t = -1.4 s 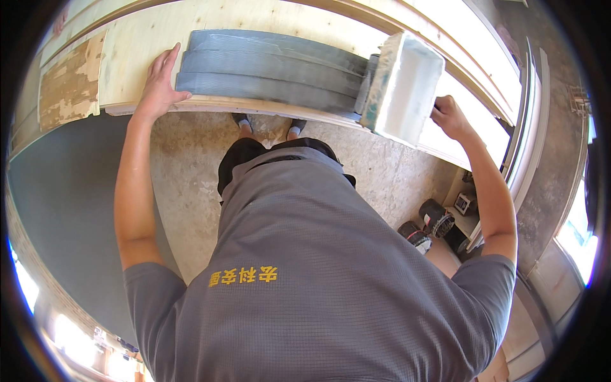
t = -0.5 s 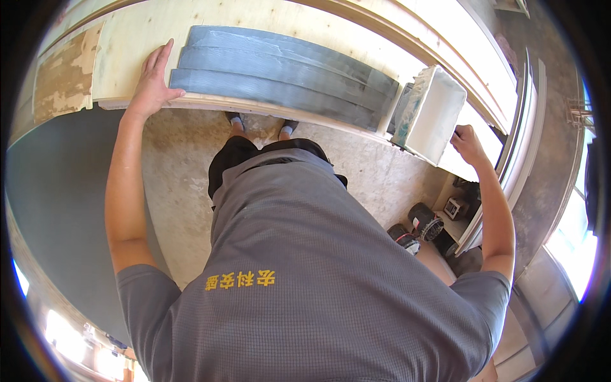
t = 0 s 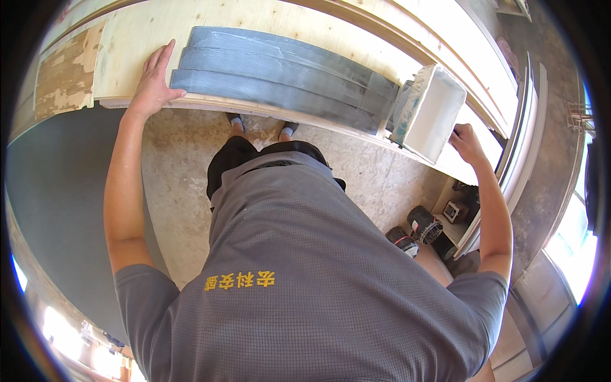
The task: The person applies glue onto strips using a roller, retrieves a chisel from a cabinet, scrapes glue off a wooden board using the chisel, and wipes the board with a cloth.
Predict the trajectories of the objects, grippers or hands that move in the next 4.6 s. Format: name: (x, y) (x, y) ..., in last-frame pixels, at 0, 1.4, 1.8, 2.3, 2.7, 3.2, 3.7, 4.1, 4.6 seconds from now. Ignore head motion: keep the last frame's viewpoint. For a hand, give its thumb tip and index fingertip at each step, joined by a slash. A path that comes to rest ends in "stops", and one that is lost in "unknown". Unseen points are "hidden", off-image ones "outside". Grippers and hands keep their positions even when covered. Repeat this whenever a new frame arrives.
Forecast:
glue roller with white hopper: (429, 113) (221, 37) (224, 27) (335, 108) (280, 88) (392, 128) (443, 123) (416, 101) (425, 107)
left hand: (178, 89)/(174, 39) (165, 128)/(137, 109) (164, 126)/(141, 106) (180, 126)/(160, 102) (181, 129)/(162, 107) (240, 155)/(222, 131) (293, 155)/(288, 128) (312, 144)/(310, 117) (322, 131)/(319, 104)
right hand: (446, 131)/(451, 139) (242, 46)/(269, 52) (252, 43)/(268, 61) (358, 127)/(369, 134) (303, 99)/(326, 111) (409, 146)/(409, 149) (454, 144)/(455, 157) (432, 119)/(431, 125) (440, 125)/(440, 131)

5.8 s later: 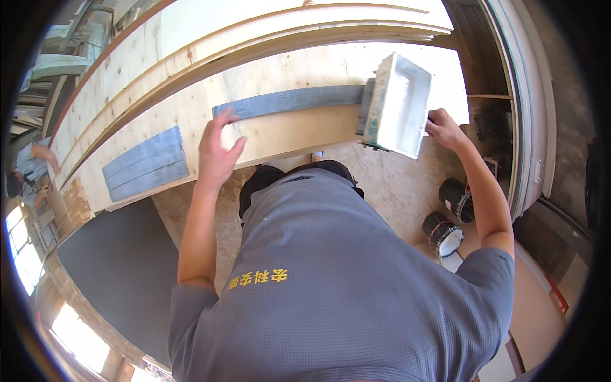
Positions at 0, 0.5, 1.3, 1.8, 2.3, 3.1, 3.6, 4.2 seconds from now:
glue roller with white hopper: (397, 106) (440, 116) (447, 101) (412, 80) (328, 108) (328, 146) (306, 198) (339, 210)
short gray strip: (294, 98) (310, 91) (273, 47) (95, 172) (122, 137) (125, 137) (110, 152) (88, 151)
left hand: (241, 136)/(228, 108) (316, 105)/(328, 74) (246, 75)/(245, 39) (93, 199)/(75, 198) (97, 172)/(91, 152) (113, 157)/(108, 136) (108, 160)/(103, 139) (150, 121)/(143, 104)
right hand: (419, 119)/(426, 129) (452, 132)/(456, 143) (467, 128)/(458, 109) (433, 113)/(422, 122) (341, 152)/(331, 171) (338, 197)/(317, 195) (307, 235)/(295, 239) (353, 233)/(341, 237)

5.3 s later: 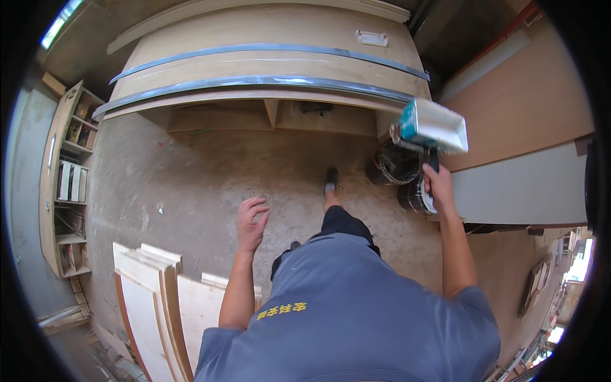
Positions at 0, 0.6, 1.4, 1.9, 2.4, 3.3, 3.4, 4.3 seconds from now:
glue roller with white hopper: (432, 128) (389, 36) (376, 89) (304, 91) (226, 88) (393, 115) (402, 116) (437, 124)
left hand: (267, 214)/(263, 207) (253, 214)/(259, 222) (268, 159)/(266, 163) (238, 188)/(239, 193) (214, 154)/(209, 152) (300, 102)/(305, 88) stops
right hand: (424, 164)/(427, 174) (387, 46)/(392, 52) (389, 90)/(389, 90) (323, 90)/(326, 90) (252, 87)/(256, 88) (412, 117)/(412, 116) (421, 118)/(420, 117) (450, 125)/(450, 124)

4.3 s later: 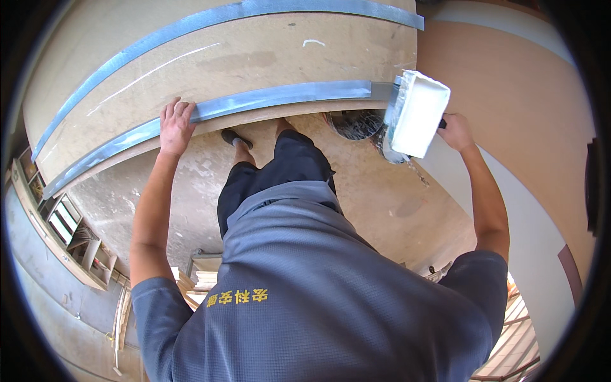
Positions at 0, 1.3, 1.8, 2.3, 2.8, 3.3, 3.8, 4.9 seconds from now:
glue roller with white hopper: (416, 115) (424, 107) (421, 102) (429, 99) (379, 98) (271, 89) (158, 104) (127, 125)
long gray strip: (224, 105) (224, 105) (224, 105) (224, 105) (224, 105) (224, 105) (224, 105) (130, 125)
left hand: (191, 126)/(193, 103) (218, 132)/(214, 98) (186, 129)/(183, 105) (193, 124)/(194, 103) (195, 125)/(194, 101) (202, 204)/(181, 187) (183, 227)/(166, 220) (83, 166)/(93, 160)
right hand: (436, 128)/(438, 122) (446, 117)/(448, 114) (442, 117)/(444, 110) (450, 113)/(450, 106) (405, 108)/(409, 101) (310, 99)/(315, 91) (183, 110)/(191, 99) (132, 149)/(140, 138)

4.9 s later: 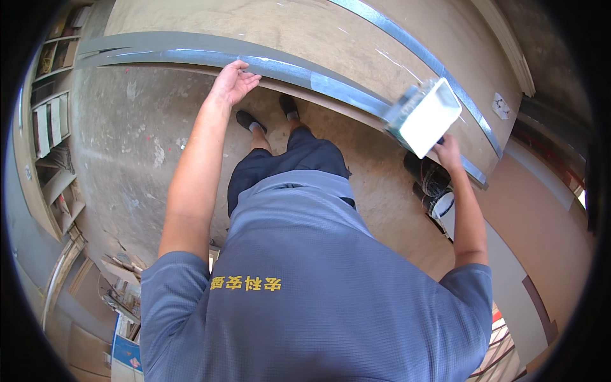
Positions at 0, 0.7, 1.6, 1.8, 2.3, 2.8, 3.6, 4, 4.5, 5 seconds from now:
glue roller with white hopper: (425, 117) (427, 131) (410, 135) (415, 140) (403, 190) (388, 203) (383, 200) (372, 205) (371, 205) (375, 195)
long gray strip: (310, 79) (283, 68) (224, 58) (230, 48) (291, 57) (309, 44) (351, 43) (377, 64) (369, 95) (364, 95)
left hand: (245, 64)/(250, 71) (199, 88)/(189, 68) (177, 50)/(185, 44) (184, 43)/(190, 38) (174, 48)/(186, 29) (176, 26)/(189, 9) outside (234, 20)/(246, 11) (227, 64)/(242, 43) (204, 54)/(222, 37)
right hand: (430, 141)/(432, 138) (440, 153)/(441, 147) (419, 164)/(420, 158) (417, 170)/(420, 162) (400, 219)/(405, 217) (384, 234)/(387, 236) (381, 234)/(383, 236) (369, 238)/(371, 239) (370, 238)/(371, 239) (376, 231)/(377, 231)

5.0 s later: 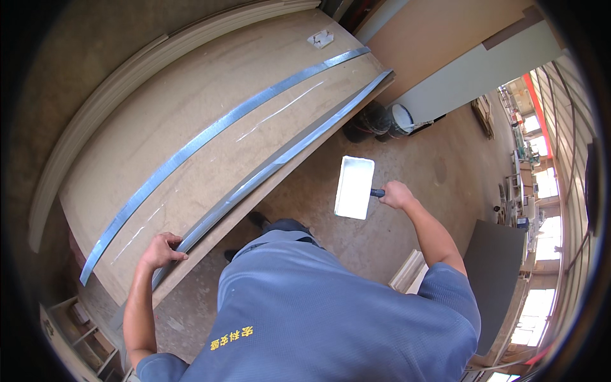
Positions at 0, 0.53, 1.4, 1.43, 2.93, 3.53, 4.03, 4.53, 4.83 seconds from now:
glue roller with white hopper: (354, 188) (356, 191) (354, 174) (350, 173) (172, 257) (261, 186) (253, 192) (145, 283) (134, 300)
long gray strip: (263, 173) (258, 165) (257, 181) (256, 182) (224, 216) stops
left hand: (184, 258)/(180, 241) (176, 251)/(168, 233) (198, 248)/(189, 229) (198, 248)/(188, 230) (240, 339)/(230, 338) (244, 335)/(237, 334) (244, 339)/(238, 337) (226, 356)/(223, 354) (214, 361)/(212, 359)
right hand: (384, 199)/(386, 198) (385, 202)/(387, 200) (377, 180)/(380, 178) (374, 178)/(377, 175) (201, 236)/(204, 233) (280, 181)/(282, 175) (276, 179)/(277, 173) (167, 266)/(171, 263) (156, 290)/(158, 282)

